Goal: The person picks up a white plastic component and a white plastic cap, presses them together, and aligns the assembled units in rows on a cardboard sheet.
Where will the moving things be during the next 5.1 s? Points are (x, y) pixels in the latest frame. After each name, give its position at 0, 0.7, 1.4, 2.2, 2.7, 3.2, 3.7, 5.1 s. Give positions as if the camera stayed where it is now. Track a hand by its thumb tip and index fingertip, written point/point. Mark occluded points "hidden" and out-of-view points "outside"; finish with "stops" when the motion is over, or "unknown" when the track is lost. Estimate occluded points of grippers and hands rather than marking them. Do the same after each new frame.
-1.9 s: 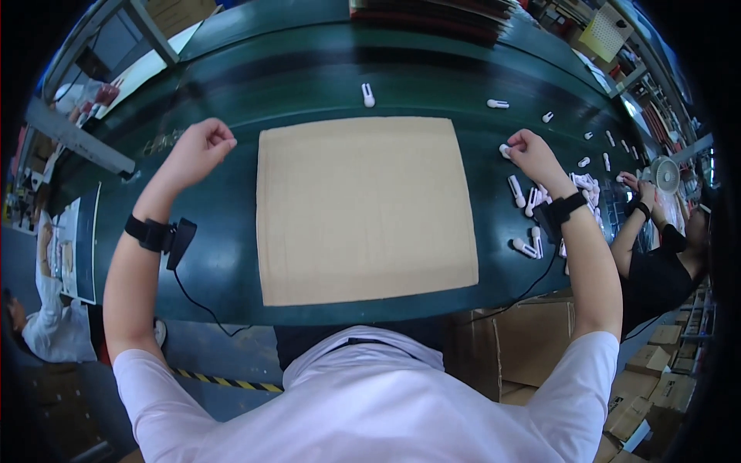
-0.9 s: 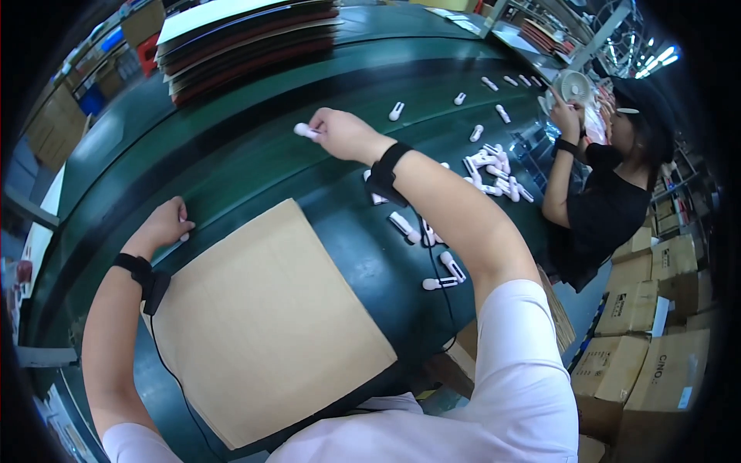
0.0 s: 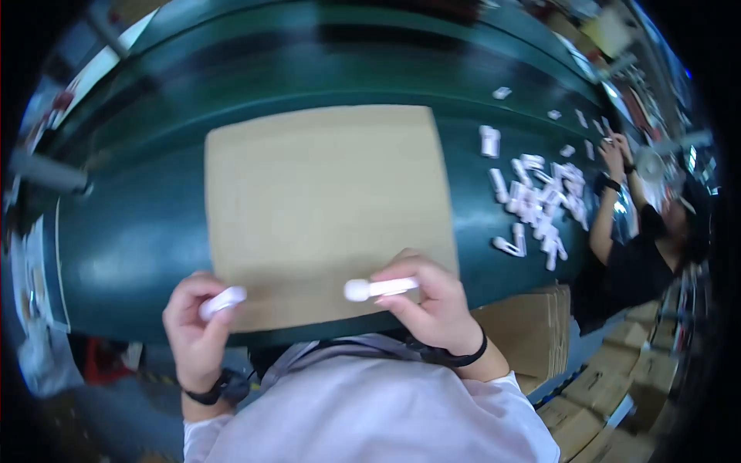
white capped plastic unit: (222, 302) (281, 309) (290, 309) (285, 308) (295, 308) (284, 311) (197, 163) (224, 151)
white capped plastic unit: (380, 288) (338, 299) (341, 296) (341, 296) (336, 299) (319, 323) (244, 153) (229, 144)
left hand: (232, 307)/(222, 291) (290, 321)/(290, 296) (294, 320)/(290, 300) (290, 319)/(286, 296) (291, 316)/(292, 297) (279, 319)/(280, 299) (201, 167)/(198, 152) (228, 179)/(221, 162)
right hand: (375, 301)/(374, 281) (353, 312)/(354, 289) (350, 310)/(351, 286) (351, 308)/(347, 285) (356, 304)/(341, 282) (339, 326)/(321, 300) (249, 158)/(248, 143) (276, 143)/(268, 125)

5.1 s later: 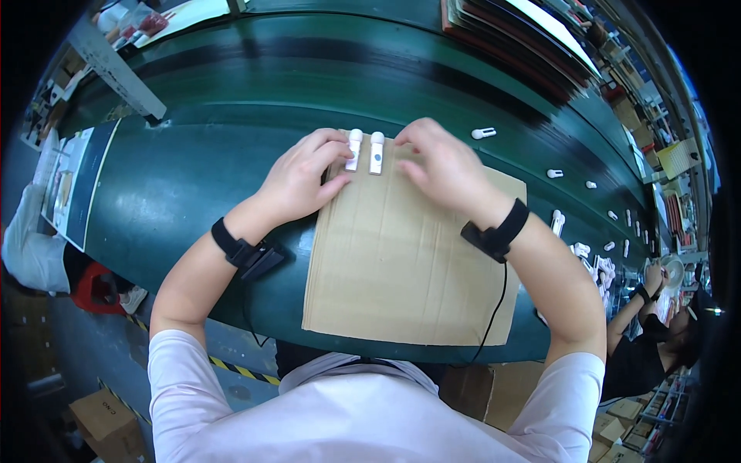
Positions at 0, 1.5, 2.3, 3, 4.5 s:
white capped plastic unit: (483, 133) (418, 234) (411, 231) (422, 186) (406, 158)
left hand: (346, 178)/(348, 159) (393, 250)/(406, 216) (386, 245)/(403, 218) (390, 252)/(384, 222) (361, 231)/(371, 193)
right hand: (404, 164)/(403, 144) (434, 257)/(431, 224) (433, 251)/(439, 220) (429, 189)/(427, 168) (520, 258)/(530, 232)

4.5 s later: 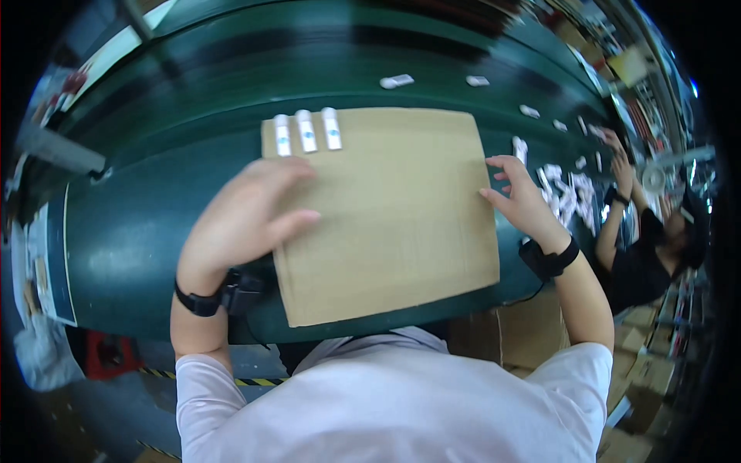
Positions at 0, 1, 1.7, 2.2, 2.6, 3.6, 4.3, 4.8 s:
white capped plastic unit: (396, 81) (396, 81) (396, 81) (332, 50) (229, 182) (371, 309) (363, 314) (363, 312)
white capped plastic unit: (477, 80) (477, 80) (442, 69) (455, 62) (547, 225) (440, 309) (436, 298) (436, 296)
left hand: (307, 214)/(306, 175) (276, 239)/(256, 190) (273, 79)/(271, 69) (304, 91)/(299, 84) (192, 203)/(209, 182) (367, 320)/(373, 296) stops
right hand: (484, 195)/(487, 166) (490, 241)/(492, 207) (448, 79)/(440, 64) (461, 78)/(456, 69) (528, 246)/(526, 227) (423, 316)/(424, 293) (417, 309)/(420, 289) (418, 310)/(424, 291)

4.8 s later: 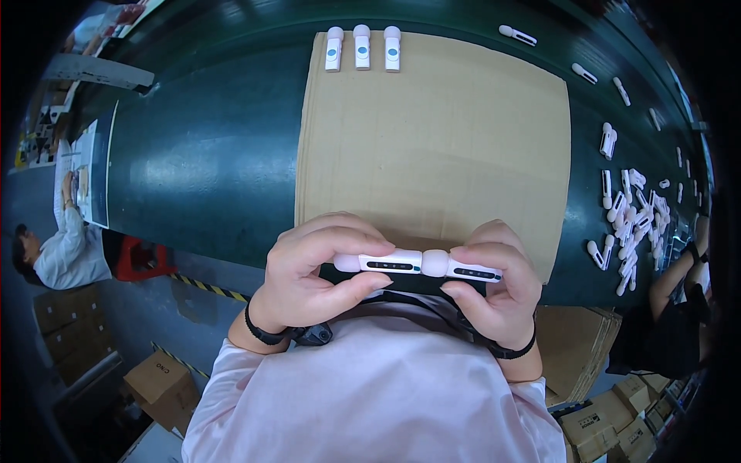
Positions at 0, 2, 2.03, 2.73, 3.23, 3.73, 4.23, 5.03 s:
white capped plastic unit: (379, 262) (364, 251) (348, 226) (439, 95) (468, 56) (490, 83) (504, 79) (529, 92)
white capped plastic unit: (461, 267) (470, 291) (488, 279) (486, 47) (489, 73) (516, 89) (527, 86) (551, 101)
white capped plastic unit: (518, 35) (518, 35) (518, 35) (518, 35) (518, 35) (518, 35) (518, 35) (399, 4)
left hand: (379, 275)/(386, 248) (362, 244)/(374, 228) (348, 221)/(359, 202) (429, 65)/(429, 56) (443, 101)/(442, 91) (467, 108)/(488, 67) (481, 105)/(497, 63) (376, 12)/(369, 5)
right hand: (443, 278)/(456, 257) (461, 285)/(468, 267) (483, 274)/(490, 254) (493, 76)/(492, 62) (492, 115)/(492, 102) (510, 119)/(507, 81) (517, 115)/(515, 75) (585, 101)/(583, 70)

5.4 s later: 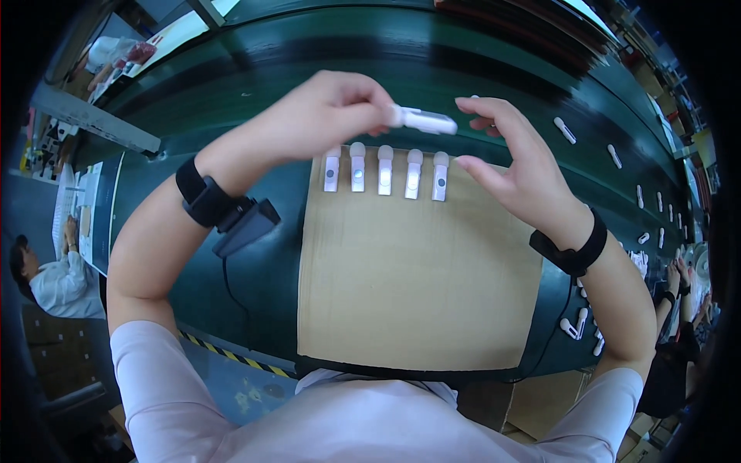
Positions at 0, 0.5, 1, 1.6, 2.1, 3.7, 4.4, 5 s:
white capped plastic unit: (421, 119) (461, 175) (512, 163) (549, 242) (451, 422) (400, 413) (388, 406) (407, 422)
white capped plastic unit: (417, 116) (417, 116) (417, 116) (306, 104) (277, 379) (343, 382) (358, 369) (360, 362)
left hand: (389, 113)/(387, 119) (437, 170)/(435, 164) (341, 98)/(341, 89) (284, 97)/(297, 91) (275, 357)/(273, 335) (340, 393)/(343, 376) (347, 376)/(355, 367) (347, 377)/(365, 363)
right hand: (470, 155)/(466, 122) (471, 184)/(472, 164) (518, 178)/(516, 159) (548, 254)/(549, 234) (452, 402)/(459, 385) (399, 393)/(407, 384) (408, 384)/(415, 374) (428, 394)/(434, 388)

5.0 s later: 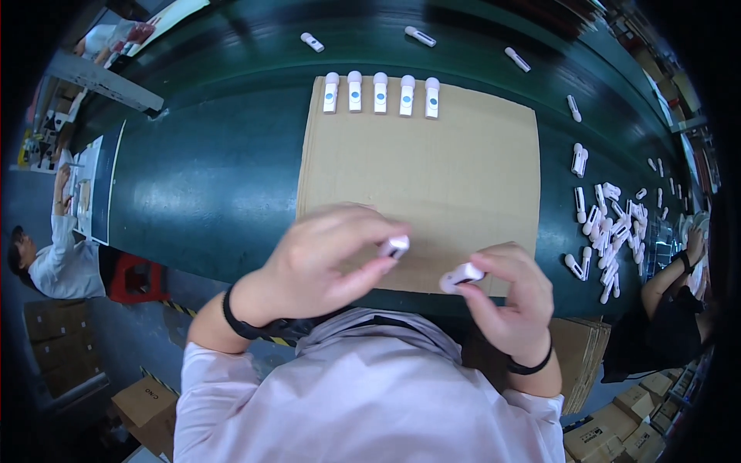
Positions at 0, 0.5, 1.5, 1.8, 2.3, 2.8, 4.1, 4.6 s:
white capped plastic unit: (462, 277) (519, 134) (491, 107) (505, 112) stops
white capped plastic unit: (395, 247) (448, 111) (462, 92) (469, 101) (482, 106) stops
white capped plastic unit: (313, 42) (313, 42) (313, 42) (313, 42) (266, 52) hidden (288, 37) (257, 155)
white capped plastic unit: (420, 36) (420, 36) (420, 36) (420, 36) (420, 36) (420, 36) (341, 7) (315, 134)
white capped plastic unit: (573, 108) (573, 108) (573, 108) (573, 108) (541, 88) (473, 25) (631, 141) (631, 141)
left hand: (382, 262)/(405, 235) (447, 116)/(448, 104) (458, 127)/(461, 120) (455, 120)/(457, 113) (270, 56)/(266, 52) (274, 42)/(270, 39) (289, 43)/(296, 34) (283, 158)/(290, 142)
right hand: (464, 283)/(475, 259) (527, 150)/(523, 133) (490, 137)/(489, 124) (510, 133)/(510, 118) (548, 99)/(544, 90) (483, 40)/(485, 42) (577, 260)/(583, 250) (543, 278)/(555, 244)

